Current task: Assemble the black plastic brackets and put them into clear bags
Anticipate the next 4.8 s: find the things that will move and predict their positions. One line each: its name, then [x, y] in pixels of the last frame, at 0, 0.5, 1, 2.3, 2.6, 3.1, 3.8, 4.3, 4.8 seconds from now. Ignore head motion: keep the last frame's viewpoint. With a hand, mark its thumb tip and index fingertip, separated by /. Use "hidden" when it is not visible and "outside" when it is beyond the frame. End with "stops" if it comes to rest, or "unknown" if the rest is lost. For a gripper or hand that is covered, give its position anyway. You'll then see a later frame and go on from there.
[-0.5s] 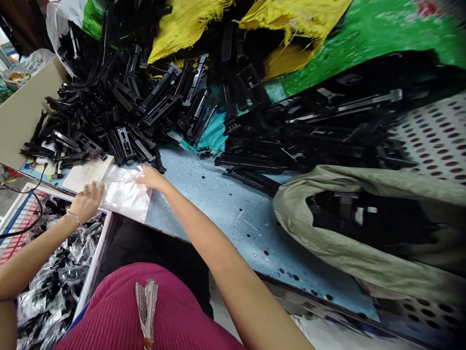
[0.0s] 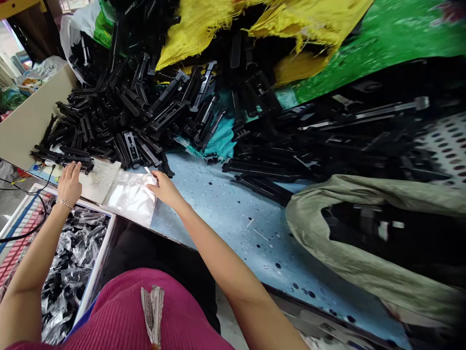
black plastic bracket: [76, 163] [120, 174] [183, 198] [254, 225] stops
black plastic bracket: hidden hidden hidden [196, 197] [190, 191] [201, 219] [213, 221] [228, 224] [228, 224]
black plastic bracket: hidden hidden hidden hidden hidden hidden [192, 209] [176, 193] [170, 193]
left hand: [79, 180]/[81, 163] [121, 178]/[111, 157] [179, 191]/[173, 179] [199, 200]/[191, 192] [182, 183]/[182, 190] [194, 214]/[186, 203] [204, 184]/[196, 176] [180, 179]/[181, 185] [173, 175]/[182, 190]
right hand: [148, 185]/[148, 173] [163, 199]/[159, 188] [192, 195]/[184, 208] [197, 175]/[194, 189] [180, 214]/[183, 220] [265, 172]/[267, 161] [209, 187]/[203, 190] [189, 196]/[183, 189] [172, 217]/[174, 216]

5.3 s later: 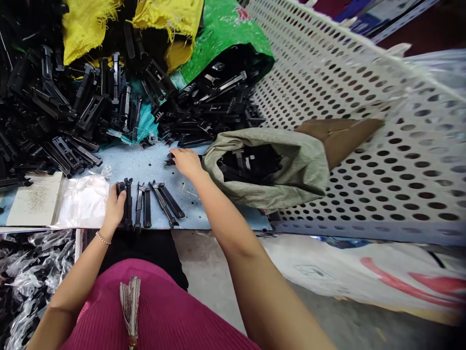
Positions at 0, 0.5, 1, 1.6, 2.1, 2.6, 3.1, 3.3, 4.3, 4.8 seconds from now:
black plastic bracket: [143, 206] [143, 206] hidden hidden hidden hidden hidden [151, 201] stops
black plastic bracket: [125, 203] [135, 203] [150, 203] stops
black plastic bracket: hidden [134, 202] [112, 191] [114, 192] [113, 197] [109, 195] [107, 188] [120, 199] [124, 199] [124, 199]
black plastic bracket: hidden hidden hidden hidden hidden hidden hidden hidden [107, 189] [109, 199]
left hand: [122, 191]/[120, 184] [131, 186]/[151, 192] [113, 177]/[120, 179] [115, 173]/[121, 185] [113, 174]/[120, 185] [112, 185]/[110, 183] [116, 186]/[104, 171] [122, 190]/[115, 178] [101, 177]/[106, 173] [109, 182]/[116, 181]
right hand: [172, 152]/[169, 152] [146, 170]/[140, 171] [123, 198]/[127, 207] [115, 218]/[120, 209] [119, 223]/[123, 214] [121, 231]/[122, 220] [137, 212]/[138, 202] [156, 204]/[155, 186] [124, 187]/[122, 200] [119, 199]/[125, 200]

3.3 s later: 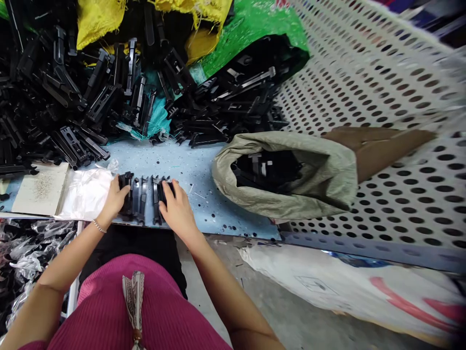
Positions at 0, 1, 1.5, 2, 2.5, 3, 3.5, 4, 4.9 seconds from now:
black plastic bracket: hidden [113, 183] [115, 194] [124, 195] [141, 215] [125, 185] [108, 182] [104, 189] [95, 203]
left hand: [128, 185]/[121, 173] [109, 171]/[114, 167] [117, 176]/[123, 176] [126, 179]/[128, 186] [120, 203]/[126, 197] [97, 194]/[91, 195] [96, 198]/[85, 197] [82, 198]/[92, 193] [100, 238]/[109, 220]
right hand: [162, 202]/[163, 184] [132, 182]/[128, 195] [126, 194]/[131, 196] [162, 195]/[161, 189] [155, 225]/[151, 212] [124, 195]/[119, 195] [105, 192]/[103, 192] unknown

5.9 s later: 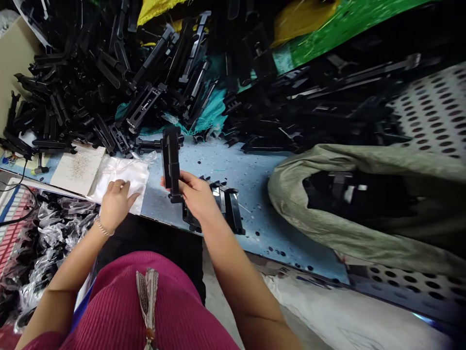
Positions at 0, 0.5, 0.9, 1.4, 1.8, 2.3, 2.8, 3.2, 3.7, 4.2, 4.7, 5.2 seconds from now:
black plastic bracket: [216, 201] [216, 201] [216, 201] [216, 201] [216, 201] [216, 201] [216, 201] [216, 201] [216, 201] [216, 201] [194, 200] [168, 174]
black plastic bracket: [205, 199] [205, 199] [205, 199] [205, 199] [195, 209] [165, 194] [178, 168] [154, 165] [142, 196] [88, 235] hidden hidden
black plastic bracket: [172, 165] [142, 167] [147, 186] [138, 195] [71, 237] hidden hidden hidden hidden hidden hidden hidden
clear plastic bag: [125, 182] [122, 184] [122, 182] [130, 184] [78, 232] hidden hidden hidden hidden hidden hidden hidden
clear plastic bag: hidden hidden hidden hidden hidden hidden [126, 183] [124, 183] [129, 181] [87, 220] hidden hidden
left hand: [132, 192]/[131, 191] [125, 183]/[118, 181] [113, 184]/[123, 178] [137, 224]/[157, 212] [73, 240]/[78, 233] [107, 198]/[107, 204] [132, 184]/[126, 187] [119, 187]/[128, 183] [126, 212]/[143, 194] [90, 245]/[99, 238] [126, 197]/[125, 202] [130, 180]/[130, 182]
right hand: [173, 177]/[168, 175] [139, 180]/[136, 183] [142, 199]/[141, 202] [138, 206]/[140, 212] [189, 197]/[172, 187] [186, 185]/[174, 181] [175, 186]/[169, 180] [153, 183]/[149, 180] [143, 205]/[140, 208] [158, 218]/[147, 212] [200, 210]/[203, 194] [163, 186]/[159, 181]

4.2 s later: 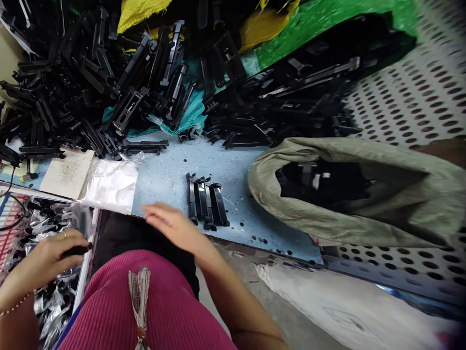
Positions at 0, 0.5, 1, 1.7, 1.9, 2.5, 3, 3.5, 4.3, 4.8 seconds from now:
black plastic bracket: [216, 205] [216, 205] [216, 205] [216, 205] [216, 205] [214, 204] [162, 188] [145, 171] [144, 172] [138, 180]
black plastic bracket: [197, 199] [182, 197] [152, 173] [138, 195] [124, 196] hidden hidden hidden hidden hidden
left hand: [83, 248]/[92, 240] [118, 199]/[117, 203] [122, 182]/[122, 184] [117, 194]/[126, 178] [132, 227]/[145, 207] [88, 224]/[89, 228] [124, 183]/[121, 184] [123, 186]/[121, 189] [122, 187]/[116, 190] [103, 191]/[114, 187]
right hand: [148, 217]/[138, 211] [189, 207]/[192, 191] [151, 185]/[148, 181] [138, 200]/[133, 206] [130, 206]/[129, 209] [218, 210]/[223, 206] [164, 197]/[160, 191] [146, 180]/[141, 179] [144, 182]/[139, 181] [141, 191]/[137, 189]

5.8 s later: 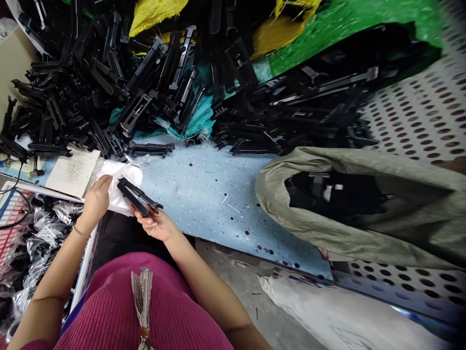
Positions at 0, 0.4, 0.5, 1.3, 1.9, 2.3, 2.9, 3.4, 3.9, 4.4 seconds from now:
black plastic bracket: [139, 197] [132, 195] [123, 202] hidden hidden hidden hidden hidden hidden hidden
black plastic bracket: hidden hidden hidden hidden [164, 158] [177, 191] [174, 204] [194, 208] stops
black plastic bracket: hidden hidden hidden hidden hidden hidden hidden [175, 118] [167, 190] [158, 183]
left hand: [104, 188]/[115, 179] [135, 223]/[150, 204] [138, 241]/[149, 222] unknown
right hand: [140, 205]/[133, 207] [136, 205]/[135, 207] [132, 222]/[127, 211] [148, 210]/[143, 207] [166, 164]/[163, 172] [186, 165]/[179, 184] [165, 142]/[160, 146] [182, 125]/[181, 124] [177, 162]/[176, 168] [162, 180]/[166, 186]

